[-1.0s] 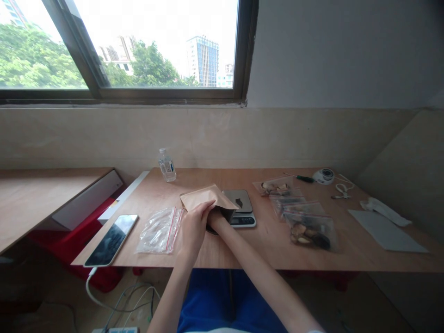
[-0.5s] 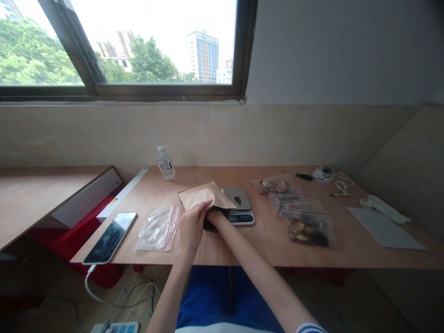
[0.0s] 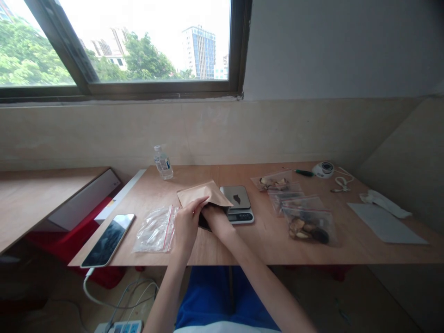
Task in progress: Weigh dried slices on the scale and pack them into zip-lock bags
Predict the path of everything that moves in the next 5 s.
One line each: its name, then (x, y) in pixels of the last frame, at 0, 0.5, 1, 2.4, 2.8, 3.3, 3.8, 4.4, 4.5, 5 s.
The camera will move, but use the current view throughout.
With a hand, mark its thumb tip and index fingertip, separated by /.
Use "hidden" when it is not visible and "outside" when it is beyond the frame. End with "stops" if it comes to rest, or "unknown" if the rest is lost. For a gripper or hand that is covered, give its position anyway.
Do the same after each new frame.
brown kraft paper pouch: (203, 198) (204, 198) (204, 197) (202, 188) (202, 189) stops
small bunch of dried slices: hidden hidden (208, 217) (232, 193) (226, 196) stops
narrow tan dried slice: hidden hidden hidden (255, 265) (242, 297) hidden hidden (248, 290) (255, 286) (244, 190)
left hand: (203, 203)/(208, 198) (205, 204)/(210, 199) (204, 205)/(210, 198) (193, 178)/(194, 176) (193, 181)/(195, 177) (194, 184)/(196, 181) (195, 185)/(196, 182) stops
right hand: (205, 212)/(199, 208) (210, 216)/(199, 205) (209, 217)/(200, 215) (237, 192)/(233, 192) (236, 200)/(230, 200) (235, 292)/(226, 294) (233, 308)/(232, 285) (248, 301)/(240, 298) (249, 292)/(244, 295) (244, 191)/(242, 188)

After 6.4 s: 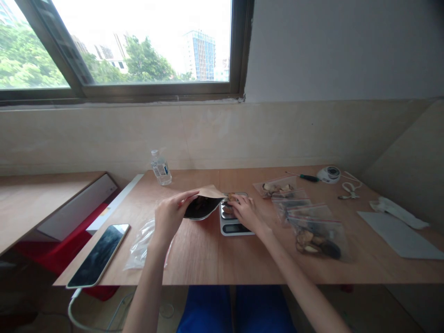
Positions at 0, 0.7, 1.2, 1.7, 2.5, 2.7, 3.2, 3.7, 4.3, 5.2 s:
dark-edged dried slice: hidden hidden hidden (205, 217) (251, 202) (240, 208) (245, 208) stops
brown dried slice: hidden hidden hidden hidden hidden hidden hidden hidden (227, 218) (239, 212)
left hand: (193, 196)/(196, 192) (201, 204)/(202, 202) (203, 210)/(204, 207) (200, 208)/(202, 205) (198, 204)/(199, 202) (198, 206)/(199, 205) (206, 218)/(207, 214) (204, 221)/(206, 214) (196, 208)/(196, 205) (196, 208)/(196, 205)
right hand: (235, 207)/(229, 204) (204, 220)/(199, 228) unknown

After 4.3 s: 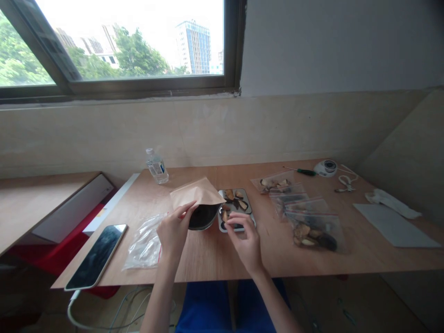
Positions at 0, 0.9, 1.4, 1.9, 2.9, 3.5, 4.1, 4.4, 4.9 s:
brown dried slice: (225, 216) (237, 209) (237, 209) (237, 209) hidden hidden hidden hidden hidden
brown dried slice: hidden hidden hidden hidden (230, 215) (226, 206) hidden hidden hidden
left hand: (193, 207)/(193, 203) (193, 207)/(193, 203) (196, 214)/(197, 210) (198, 218)/(199, 211) (184, 192)/(182, 189) (187, 196)/(187, 193) (196, 208)/(197, 204) (197, 208)/(198, 203) (192, 204)/(192, 200)
right hand: (230, 225)/(229, 224) (229, 230)/(220, 228) (204, 229)/(197, 225) (189, 216)/(186, 212) (233, 217)/(229, 217) (223, 219)/(215, 214) unknown

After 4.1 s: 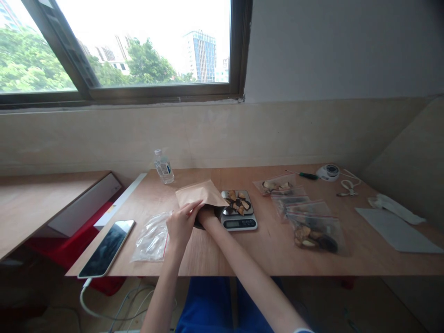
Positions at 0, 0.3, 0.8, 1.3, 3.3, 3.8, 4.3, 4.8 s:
brown kraft paper pouch: (201, 199) (202, 199) (202, 195) (202, 194) (204, 198) (201, 195) (197, 193) (195, 190)
dark dried slice: hidden hidden hidden hidden hidden (229, 214) (228, 209) (229, 204)
left hand: (200, 205)/(201, 201) (201, 205)/(202, 201) (196, 201)/(197, 197) (195, 200)/(196, 196) (205, 210)/(206, 204) (197, 203)/(198, 199) (191, 201)/(190, 197) (194, 201)/(194, 199)

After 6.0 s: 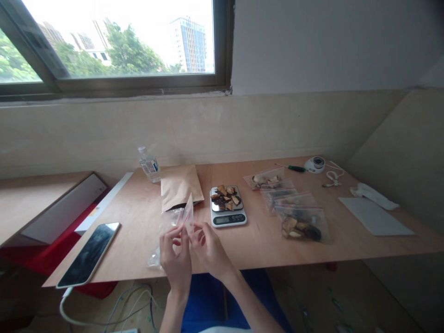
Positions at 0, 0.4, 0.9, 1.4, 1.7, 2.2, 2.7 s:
clear zip-lock bag: (182, 225) (197, 222) (204, 211) (205, 212) (204, 216) stops
handful of dried slices: (231, 203) (231, 203) (233, 201) (238, 198) (217, 202) (204, 224) (205, 225)
left hand: (184, 232)/(182, 228) (180, 222)/(178, 218) (196, 205)/(195, 206) (197, 207)/(198, 204) (201, 209)/(203, 202) (195, 212)/(195, 205) (198, 212)/(199, 205)
right hand: (193, 236)/(190, 226) (220, 216)/(217, 213) (232, 203)/(232, 196) (236, 197)/(234, 194) (213, 205)/(211, 201) (223, 200)/(225, 192) (229, 203)/(226, 199)

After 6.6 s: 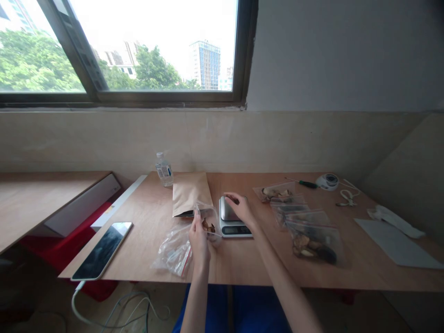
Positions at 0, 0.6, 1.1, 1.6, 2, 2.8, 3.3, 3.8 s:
clear zip-lock bag: (207, 225) (207, 219) (222, 220) (231, 233) (236, 229) (236, 230) stops
handful of dried slices: (207, 227) (205, 219) (222, 224) (232, 238) (238, 234) stops
left hand: (198, 214)/(198, 208) (195, 215)/(190, 210) (195, 211)/(197, 204) (209, 217)/(213, 221) (212, 219)/(215, 220) (211, 218)/(213, 221) (219, 223)/(218, 227) (219, 223)/(219, 223)
right hand: (226, 197)/(223, 194) (210, 206)/(203, 201) (241, 211)/(229, 210) (255, 216)/(243, 218) (262, 216)/(260, 216) (267, 219)/(262, 219) (257, 221)/(252, 221) (259, 221)/(254, 221)

